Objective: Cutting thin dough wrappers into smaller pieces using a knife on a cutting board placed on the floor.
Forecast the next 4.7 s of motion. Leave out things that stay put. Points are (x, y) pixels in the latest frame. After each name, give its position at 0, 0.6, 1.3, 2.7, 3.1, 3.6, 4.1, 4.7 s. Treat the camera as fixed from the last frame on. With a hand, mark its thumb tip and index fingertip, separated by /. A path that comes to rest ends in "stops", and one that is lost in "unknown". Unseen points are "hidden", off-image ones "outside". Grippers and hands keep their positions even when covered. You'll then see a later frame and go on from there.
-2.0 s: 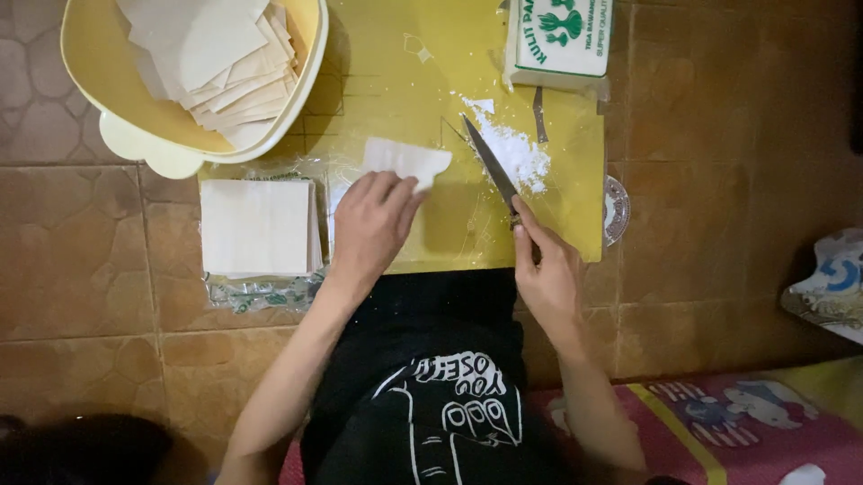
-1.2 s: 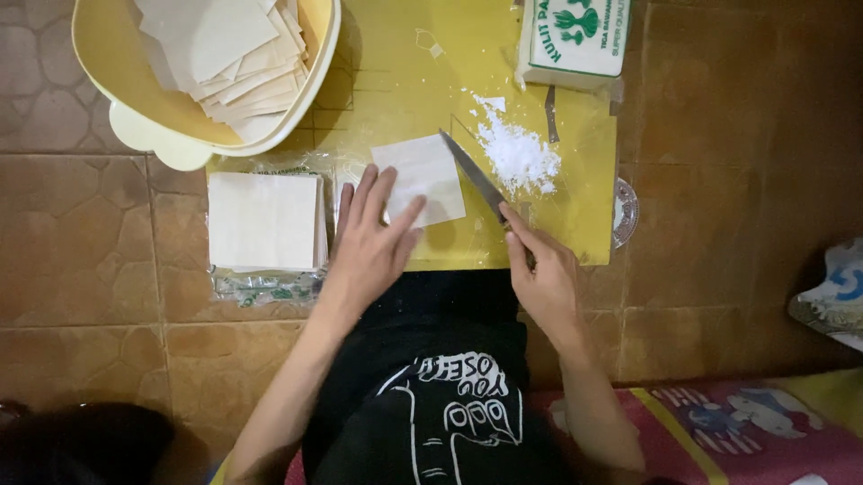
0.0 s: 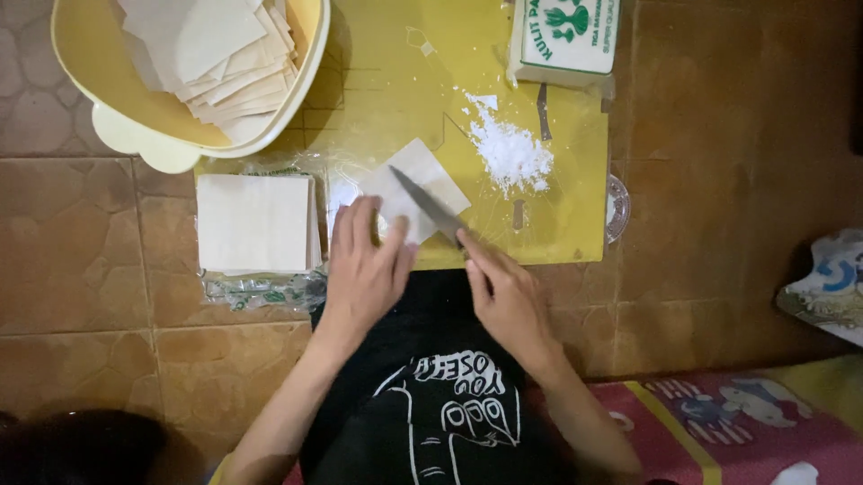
kitchen knife with wooden handle: (452, 228) (452, 227) (462, 216) (499, 198) (463, 214) (455, 220) (458, 220) (474, 203)
left hand: (410, 241)/(401, 224) (433, 266)/(424, 228) (432, 264)/(424, 228) (436, 263)/(427, 226) stops
right hand: (468, 267)/(454, 236) (466, 267)/(455, 230) (477, 259)/(467, 224) (516, 245)/(508, 213) (476, 253)/(465, 221) (472, 258)/(460, 225) (471, 259)/(460, 228) (487, 242)/(478, 210)

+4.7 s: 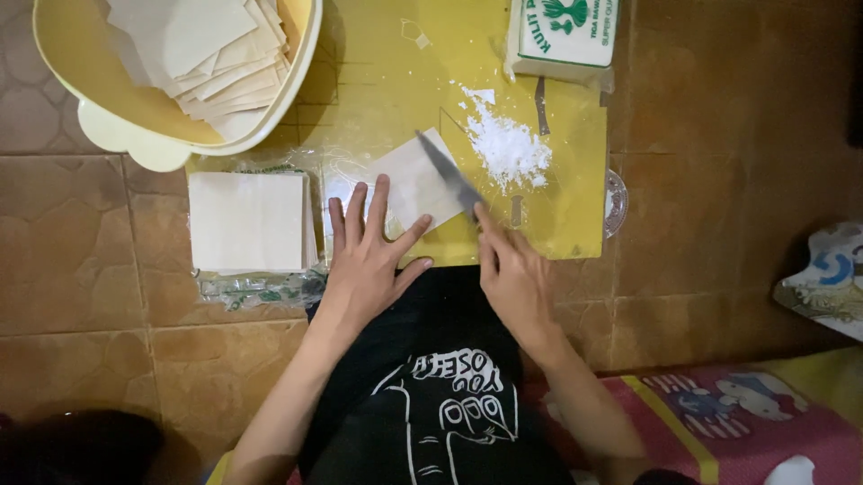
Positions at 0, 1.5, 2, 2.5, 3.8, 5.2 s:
kitchen knife with wooden handle: (471, 199) (447, 221) (450, 211) (459, 202) (501, 202) (478, 208)
right hand: (484, 239)/(475, 207) (464, 254)/(450, 222) (466, 248)/(452, 223) (474, 239)/(463, 210) (512, 244)/(501, 212) (494, 246)/(481, 215)

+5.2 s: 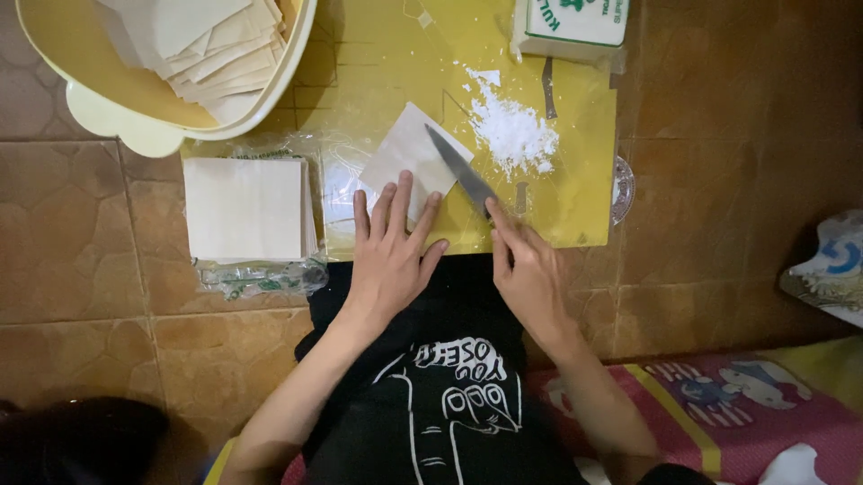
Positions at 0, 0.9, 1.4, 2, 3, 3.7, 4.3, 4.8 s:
kitchen knife with wooden handle: (480, 194) (502, 185) (455, 216) (455, 216) (455, 216) (455, 216) (455, 216) (492, 173)
thin square dough wrapper: (415, 162) (394, 170) (419, 209) outside (204, 8) stops
thin square dough wrapper: (243, 209) (243, 209) (243, 209) (243, 209) (243, 209) (279, 216) (395, 184) (407, 178)
left hand: (448, 241)/(438, 197) (355, 152)/(364, 128) (398, 213)/(380, 173) (213, 35)/outside (222, 230)/(174, 194) (176, 238)/(115, 187) (336, 237)/(341, 211) (423, 241)/(415, 205)
right hand: (496, 234)/(483, 202) (505, 221)/(498, 187) (446, 224)/(451, 178) outside (287, 190)/(281, 169) (306, 166)/(302, 153) (446, 224)/(434, 210) (503, 212)/(514, 174)

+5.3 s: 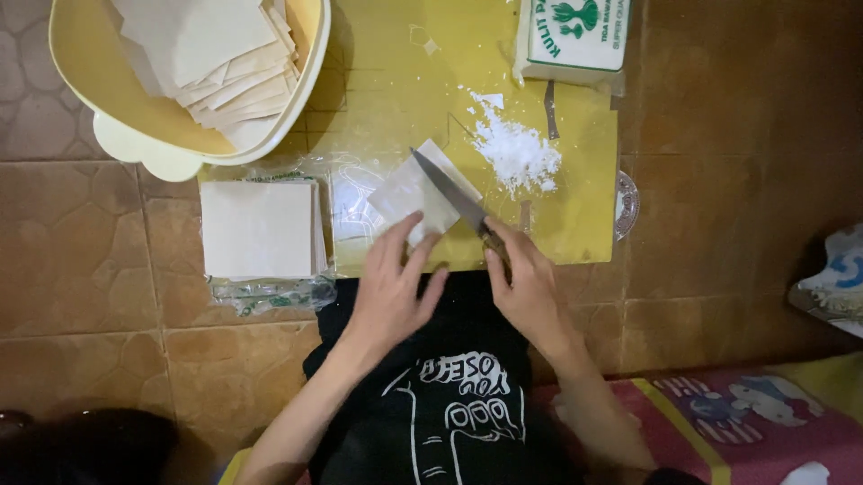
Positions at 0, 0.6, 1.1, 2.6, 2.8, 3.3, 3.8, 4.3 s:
kitchen knife with wooden handle: (476, 217) (458, 224) (463, 213) (477, 203) (445, 221) (452, 206) (458, 202) (480, 212)
left hand: (443, 268)/(438, 233) (426, 260)/(422, 225) (426, 255)/(422, 223) (426, 256)/(422, 225) (426, 256)/(422, 225) (426, 255)/(422, 225) (427, 257)/(423, 225) (442, 264)/(433, 224)
right hand: (487, 249)/(482, 219) (475, 259)/(460, 231) (481, 251)/(470, 221) (496, 244)/(486, 214) (467, 258)/(453, 227) (474, 242)/(460, 215) (481, 238)/(467, 208) (498, 250)/(486, 216)

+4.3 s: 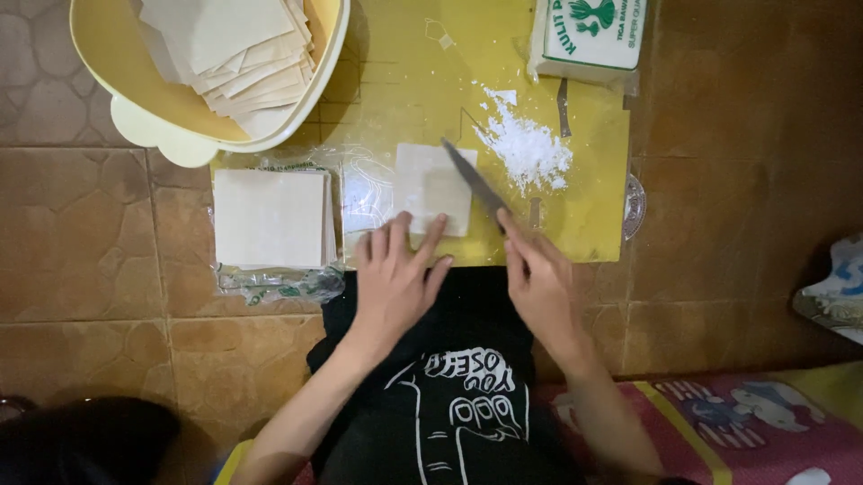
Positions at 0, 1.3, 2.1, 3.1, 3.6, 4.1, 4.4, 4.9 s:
kitchen knife with wooden handle: (494, 205) (495, 211) (489, 201) (502, 209) (475, 226) (481, 226) (490, 222) (492, 218)
left hand: (449, 260)/(442, 219) (442, 248)/(430, 218) (446, 259)/(441, 230) (434, 241)/(426, 207) (451, 251)/(434, 203) stops
right hand: (507, 246)/(495, 212) (509, 250)/(500, 221) (502, 239)/(490, 208) (517, 252)/(508, 219) (489, 270)/(477, 234) (493, 270)/(482, 233) (502, 266)/(492, 230) (505, 263)/(495, 227)

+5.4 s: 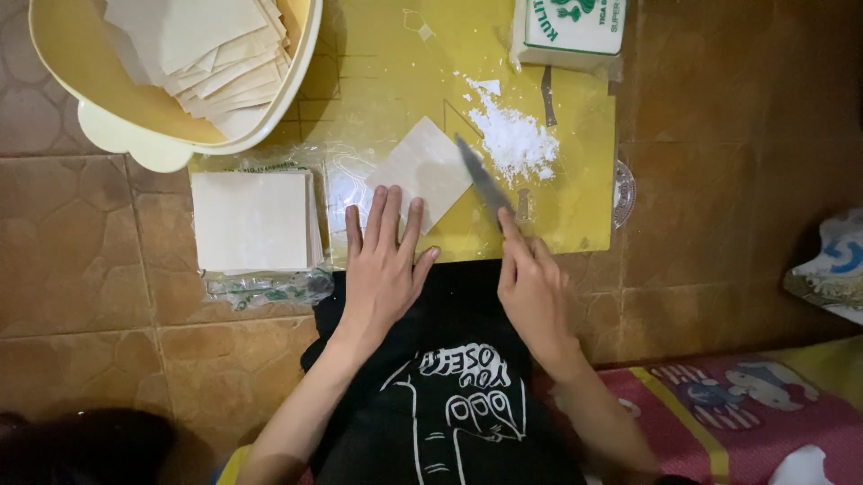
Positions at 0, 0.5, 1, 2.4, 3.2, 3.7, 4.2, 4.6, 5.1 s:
kitchen knife with wooden handle: (496, 202) (462, 216) (467, 209) (463, 215) (480, 205) (497, 194) (464, 214) (465, 212) (467, 198)
thin square dough wrapper: (421, 175) (429, 178) (429, 179) (427, 177) (427, 176) (426, 177) (438, 174) stops
left hand: (440, 248)/(421, 201) (433, 245)/(421, 200) (434, 244)/(421, 202) (431, 245)/(416, 217) (434, 247)/(418, 218) (432, 249)/(418, 216) (448, 249)/(438, 209) (429, 233)/(421, 198) (429, 234)/(423, 198)
right hand: (506, 250)/(498, 213) (481, 258)/(465, 222) (483, 251)/(469, 218) (480, 262)/(466, 223) (493, 249)/(483, 210) (509, 237)/(500, 201) (487, 256)/(470, 223) (483, 253)/(466, 222) (485, 239)/(471, 208)

